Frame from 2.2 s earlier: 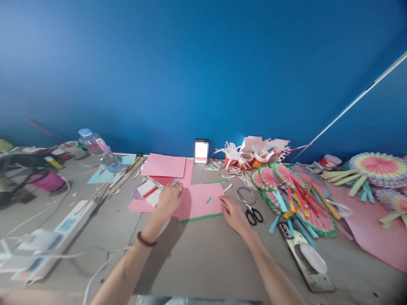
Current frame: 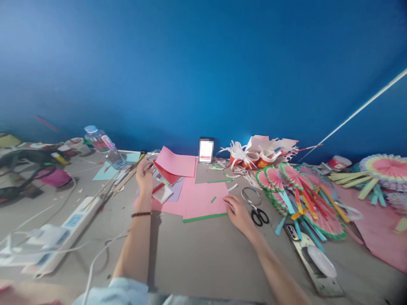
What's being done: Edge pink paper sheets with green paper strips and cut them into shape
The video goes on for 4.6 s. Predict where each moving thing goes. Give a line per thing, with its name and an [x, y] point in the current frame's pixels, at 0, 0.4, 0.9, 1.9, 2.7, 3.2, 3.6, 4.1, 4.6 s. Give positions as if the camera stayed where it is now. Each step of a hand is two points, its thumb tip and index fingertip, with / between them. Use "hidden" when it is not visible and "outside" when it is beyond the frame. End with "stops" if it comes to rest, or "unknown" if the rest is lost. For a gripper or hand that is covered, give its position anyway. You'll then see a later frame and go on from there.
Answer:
light green paper strip: hidden [167, 178] [167, 178] [167, 178] [168, 177] [172, 171] [198, 183] [224, 191] [219, 191]
white pad with red band: [160, 191] [160, 191] [160, 191] [141, 199] [141, 197] [146, 197] stops
left hand: [150, 169]/[148, 160] [156, 171]/[153, 162] [162, 175]/[161, 166] [166, 187]/[167, 183] [163, 185]/[164, 180] [169, 182]/[169, 180] [194, 189]/[197, 187] [194, 201]/[200, 198] [203, 201]/[210, 194]
right hand: [228, 205]/[222, 200] [197, 205]/[189, 197] [183, 174]/[180, 171] [177, 172]/[178, 172] [172, 174]/[174, 176] [173, 178]/[172, 180] [213, 184]/[205, 186] [227, 196]/[226, 195] [222, 199]/[220, 194]

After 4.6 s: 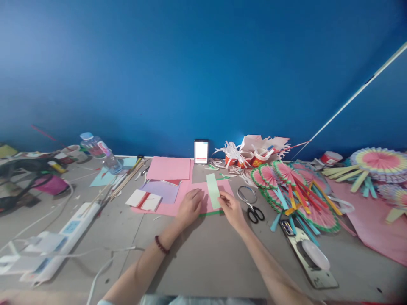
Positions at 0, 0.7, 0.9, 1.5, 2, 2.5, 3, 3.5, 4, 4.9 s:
light green paper strip: [214, 191] [204, 194] [202, 193] [198, 189] [198, 185] stops
black-handled scissors: [252, 211] [252, 211] [251, 207] [257, 217] [227, 212] [219, 214] stops
left hand: [200, 202]/[207, 194] [202, 198]/[201, 191] [201, 196]/[199, 190] [197, 195]/[193, 186] [197, 188]/[191, 181] stops
right hand: [219, 199]/[216, 194] [223, 203]/[220, 200] [249, 207]/[248, 207] [256, 216]/[259, 217] [222, 212]/[223, 211] [215, 219]/[218, 215] [214, 217]/[219, 215] stops

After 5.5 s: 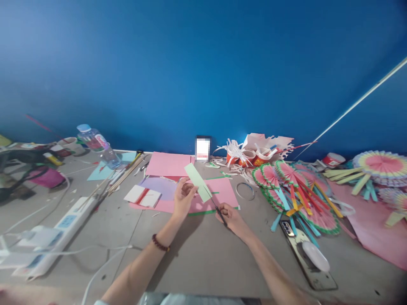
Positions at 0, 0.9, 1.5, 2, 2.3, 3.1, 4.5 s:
left hand: [197, 187]/[190, 179] [197, 187]/[190, 179] [197, 187]/[190, 180] [196, 187]/[190, 179] [198, 187]/[191, 180] [202, 191]/[196, 183] [199, 188]/[197, 194]

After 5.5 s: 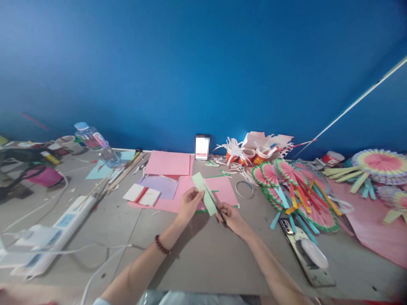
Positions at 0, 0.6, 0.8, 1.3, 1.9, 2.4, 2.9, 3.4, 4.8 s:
light green paper strip: [205, 194] [205, 194] [205, 194] [203, 195] [210, 204] [211, 204] [210, 204] [212, 206] [197, 183]
left hand: [205, 191]/[200, 198] [205, 191]/[200, 198] [205, 191]/[201, 198] [200, 187]/[200, 190] [208, 194]/[206, 199] [207, 194]/[204, 199] [207, 193]/[204, 200] [211, 197]/[208, 202] [199, 186]/[193, 182]

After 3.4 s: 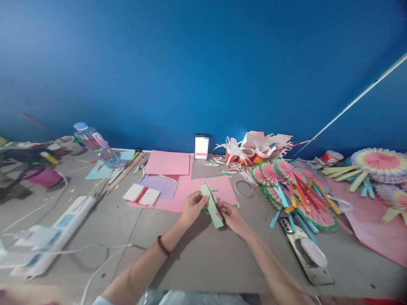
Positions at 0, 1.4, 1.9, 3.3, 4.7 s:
light green paper strip: [212, 206] [197, 183] [191, 180] [197, 182] [197, 183]
left hand: [210, 196]/[208, 201] [198, 186]/[193, 181] [194, 184]/[187, 178] [198, 186]/[192, 180] [197, 186]/[191, 179]

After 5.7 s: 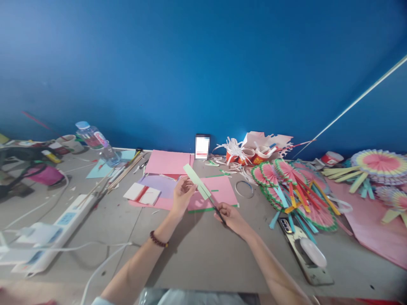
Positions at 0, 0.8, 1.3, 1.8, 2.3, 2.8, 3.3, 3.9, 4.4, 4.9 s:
light green paper strip: [197, 182] [197, 182] [197, 182] [198, 183] [203, 187] [203, 187] [203, 187] [203, 187] [202, 188] [204, 191]
left hand: [198, 185]/[193, 179] [197, 185]/[191, 179] [197, 185]/[192, 178] [198, 186]/[192, 179] [203, 190]/[197, 182] [203, 190]/[196, 181] [203, 190]/[196, 181] [202, 188]/[198, 183] [199, 185]/[199, 191] [202, 188]/[201, 193]

